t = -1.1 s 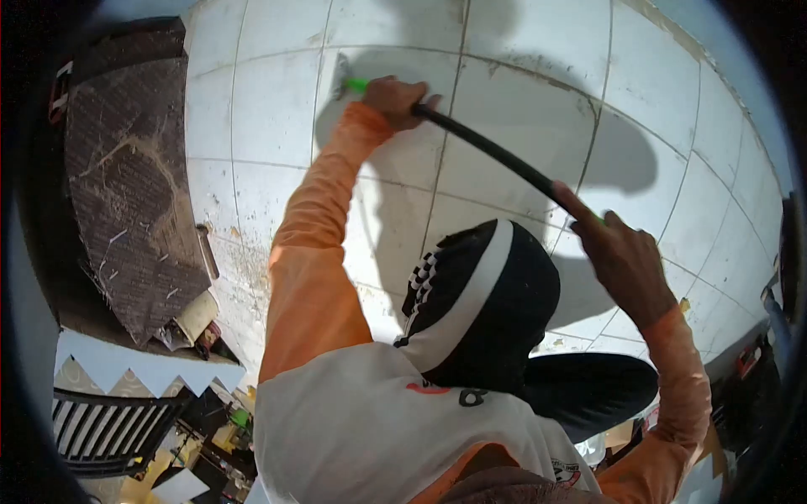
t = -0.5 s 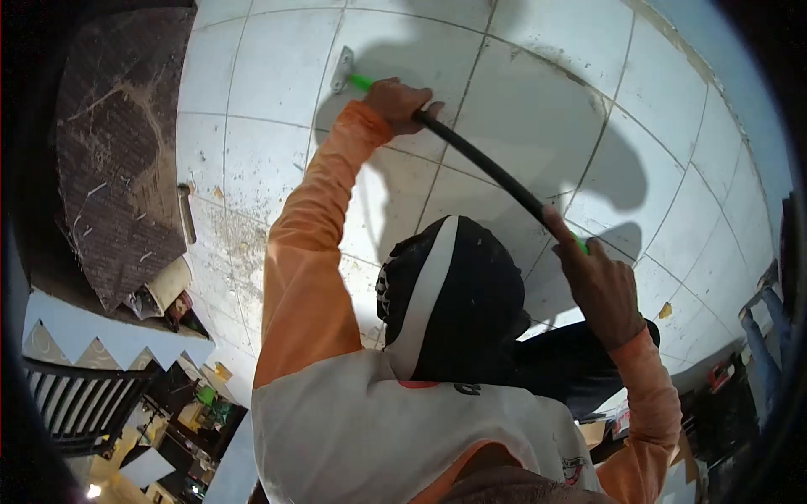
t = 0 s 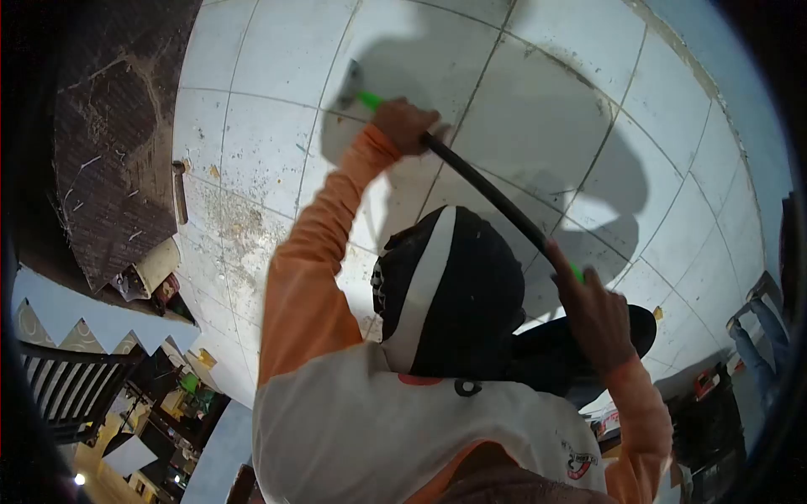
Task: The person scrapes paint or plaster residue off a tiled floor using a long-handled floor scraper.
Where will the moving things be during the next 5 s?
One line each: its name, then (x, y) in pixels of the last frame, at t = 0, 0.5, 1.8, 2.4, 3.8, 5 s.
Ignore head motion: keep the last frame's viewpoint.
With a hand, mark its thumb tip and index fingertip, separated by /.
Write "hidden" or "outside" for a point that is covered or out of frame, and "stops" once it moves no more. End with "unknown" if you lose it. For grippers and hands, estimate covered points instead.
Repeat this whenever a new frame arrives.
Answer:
long-handled black and green floor scraper: (482, 185) (480, 193) (441, 126) (433, 120) (324, 87) (346, 29)
left hand: (453, 132)/(428, 131) (447, 140)/(423, 139) (406, 80)/(387, 79) (406, 71)/(386, 75) (310, 69)/(306, 72) (332, 16)/(328, 19)
right hand: (569, 290)/(563, 248) (566, 290)/(558, 250) (525, 217)/(512, 172) (537, 224)/(512, 170) (406, 140)/(354, 99) (420, 71)/(387, 32)

